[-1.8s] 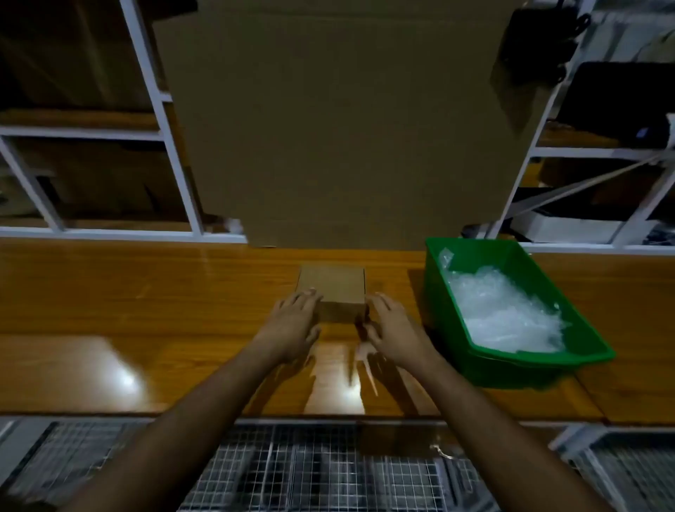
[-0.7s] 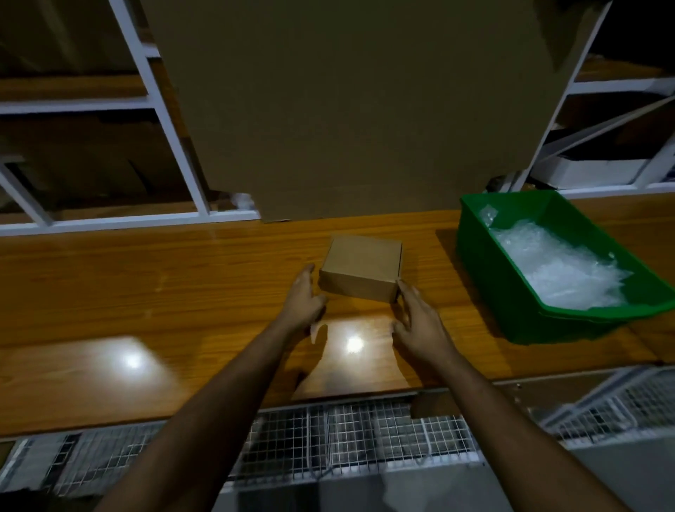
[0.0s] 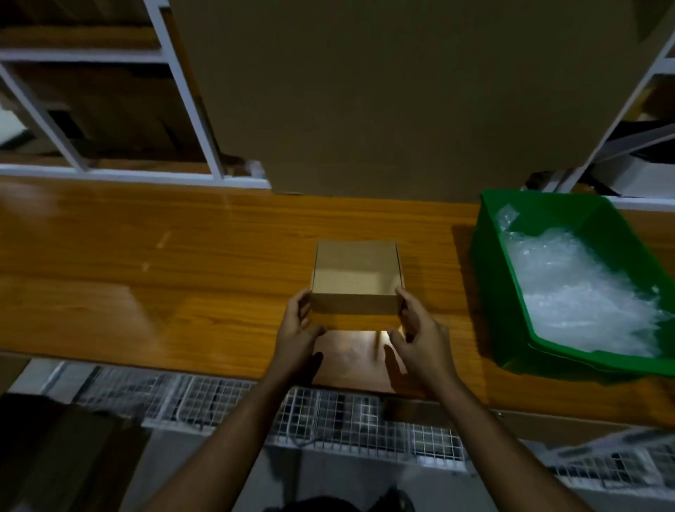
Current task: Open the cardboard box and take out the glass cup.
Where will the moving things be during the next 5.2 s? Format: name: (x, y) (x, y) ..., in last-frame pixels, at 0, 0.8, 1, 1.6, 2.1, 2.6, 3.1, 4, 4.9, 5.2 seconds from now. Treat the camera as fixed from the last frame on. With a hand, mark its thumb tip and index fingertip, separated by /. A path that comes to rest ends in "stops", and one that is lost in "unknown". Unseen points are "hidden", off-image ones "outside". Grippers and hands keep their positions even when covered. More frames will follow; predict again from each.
small brown cardboard box: (356, 278) (359, 279) (361, 277) (360, 279) (360, 283) (358, 286) (362, 257) (368, 259) (366, 253) (366, 251)
left hand: (323, 325)/(311, 289) (313, 287)/(315, 275) (319, 286)/(318, 269) (317, 292)/(313, 274) (318, 294)/(314, 276) (307, 299)/(306, 282) (313, 230)/(313, 194) (325, 249)/(321, 243) (330, 237)/(336, 228) (429, 230)/(439, 221)
right hand: (391, 330)/(400, 288) (394, 305)/(410, 288) (394, 304)/(407, 287) (396, 296)/(403, 297) (396, 292)/(403, 306) (405, 309)/(414, 304) (414, 239)/(428, 202) (405, 235)/(412, 241) (424, 235)/(435, 214) (506, 239)/(510, 225)

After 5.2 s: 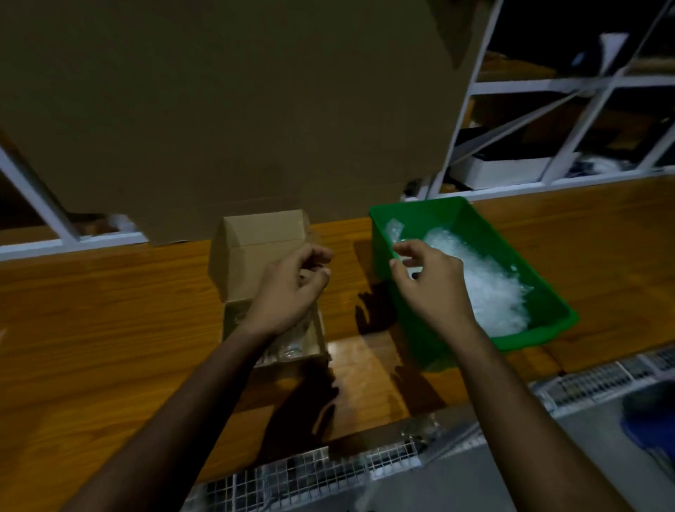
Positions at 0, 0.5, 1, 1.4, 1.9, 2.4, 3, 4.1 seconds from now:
clear glass cup: (294, 343) (294, 343) (294, 343) (294, 343) (294, 343) (294, 343) (294, 343) (332, 289)
bubble wrap sheet: hidden hidden (433, 276) (429, 263) (411, 280) (299, 303) (196, 366) (119, 397)
left hand: (326, 265)/(333, 253) (427, 289)/(408, 253) (424, 291)/(407, 254) (424, 292)/(407, 257) (413, 268)/(405, 253) (281, 273)/(311, 268) (154, 362)/(154, 367) (232, 344)/(227, 324)
right hand: (396, 258)/(395, 243) (436, 278)/(435, 260) (408, 269)/(429, 277) (437, 254)/(442, 260) (436, 277)/(422, 241) (347, 275)/(347, 254) (294, 304)/(299, 291) (318, 308)/(343, 277)

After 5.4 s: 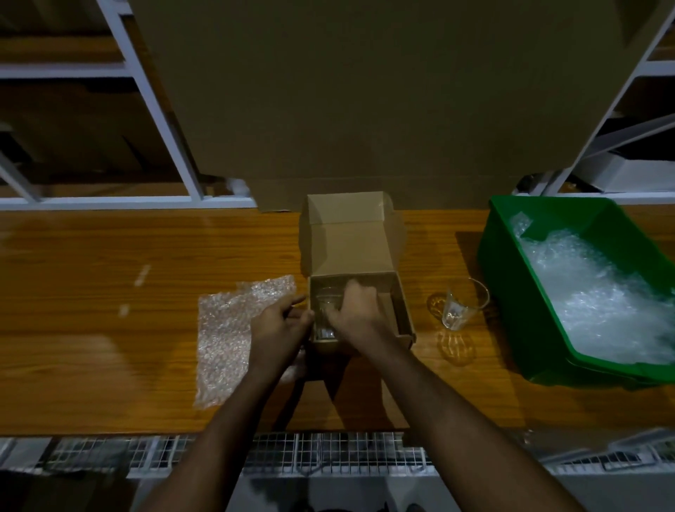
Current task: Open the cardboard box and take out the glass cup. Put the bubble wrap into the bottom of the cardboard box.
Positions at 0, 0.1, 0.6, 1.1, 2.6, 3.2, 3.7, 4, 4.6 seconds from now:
small brown cardboard box: (354, 272) (352, 271) (347, 271) (365, 272) (346, 261) stops
clear glass cup: (329, 315) (328, 315) (379, 283) (478, 336) stops
bubble wrap sheet: (241, 340) (241, 340) (241, 340) (241, 340) (249, 339) (215, 337) (275, 324) (305, 333) (306, 340)
left hand: (308, 310)/(308, 294) (308, 311)/(307, 301) (310, 309)/(308, 300) (315, 303)/(312, 295) (231, 334)/(200, 339) (200, 321)/(204, 301) (230, 302)/(243, 301) (275, 306)/(280, 299) (277, 308)/(289, 309)
right hand: (328, 302)/(344, 295) (316, 305)/(337, 302) (359, 290)/(393, 258) (452, 349)/(496, 323) (288, 326)/(287, 309) (244, 306)/(268, 296) (311, 289)/(317, 284) (334, 289)/(351, 234) (318, 294)/(316, 284)

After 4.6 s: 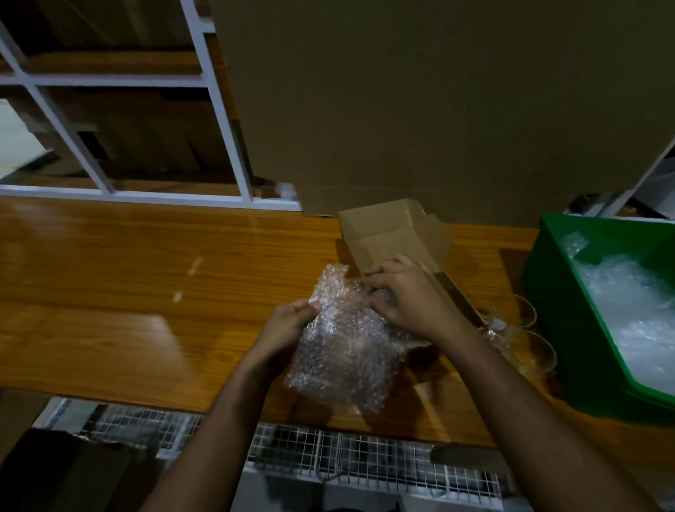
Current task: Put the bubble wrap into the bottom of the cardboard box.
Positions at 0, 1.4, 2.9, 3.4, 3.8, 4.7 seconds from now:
bubble wrap sheet: (346, 340) (375, 319) (271, 359) (268, 327) (353, 317) (418, 286)
left hand: (320, 306)/(331, 308) (332, 311)/(322, 296) (239, 351)/(230, 311) (242, 337)/(253, 307) (304, 328)/(306, 291) (375, 303)/(372, 281)
right hand: (362, 296)/(359, 287) (403, 289)/(406, 299) (293, 356)/(300, 324) (281, 327)/(279, 314) (384, 306)/(392, 297) (398, 306)/(390, 297)

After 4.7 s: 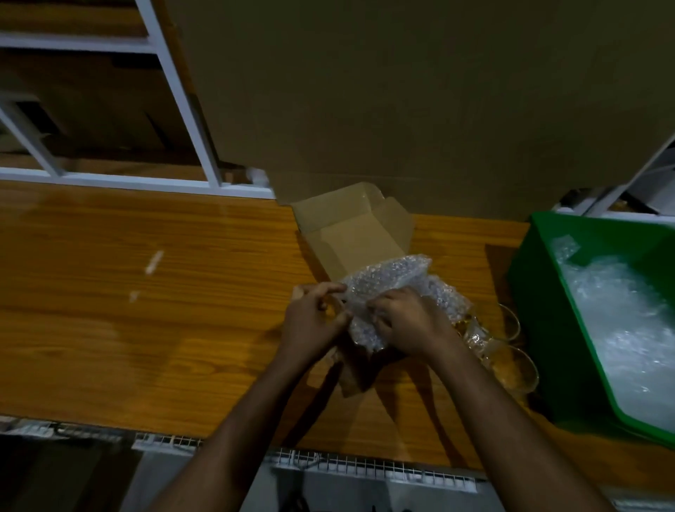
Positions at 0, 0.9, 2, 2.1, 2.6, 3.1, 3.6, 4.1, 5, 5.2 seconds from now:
small brown cardboard box: (369, 264) (337, 275) (353, 294) (356, 293) (357, 296) (358, 294) (360, 294) stops
bubble wrap sheet: (395, 292) (354, 305) (355, 321) (358, 320) (357, 322) (353, 322) (353, 322) (352, 323) (350, 333) (352, 334)
left hand: (348, 312)/(345, 287) (334, 334)/(340, 317) (336, 390)/(306, 297) (334, 385)/(303, 294) (334, 384)/(327, 333) (323, 381)/(328, 354) (323, 371)/(330, 360) (318, 383)/(323, 348) (347, 380)/(347, 355) (355, 376)/(338, 365)
right hand: (373, 313)/(366, 302) (357, 332)/(353, 333) (337, 349)/(326, 343) (341, 354)/(325, 349) (350, 342)/(321, 338) (354, 334)/(340, 329) (353, 361)/(346, 347) (354, 356)/(347, 356) (371, 334)/(359, 328) (369, 338)/(367, 327)

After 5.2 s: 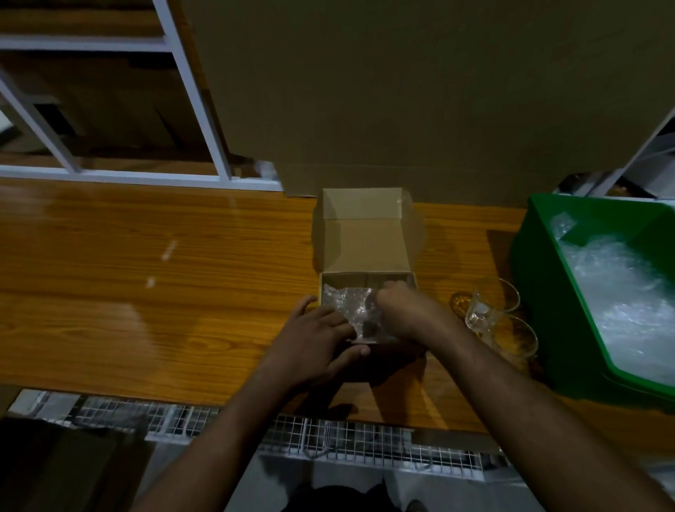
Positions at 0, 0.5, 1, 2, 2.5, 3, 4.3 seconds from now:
bubble wrap sheet: (361, 309) (364, 309) (364, 310) (379, 312) (380, 310) (383, 313) (354, 303)
left hand: (366, 343)/(348, 339) (349, 316)/(334, 307) (353, 321)/(335, 315) (365, 336)/(352, 310) (382, 337)/(390, 320) (372, 321)/(374, 298) (469, 326)/(458, 295)
right hand: (377, 313)/(375, 305) (373, 332)/(375, 308) (382, 330)/(375, 326) (412, 328)/(418, 300) (412, 332)/(417, 319) (409, 312)/(424, 284) (582, 253)/(576, 236)

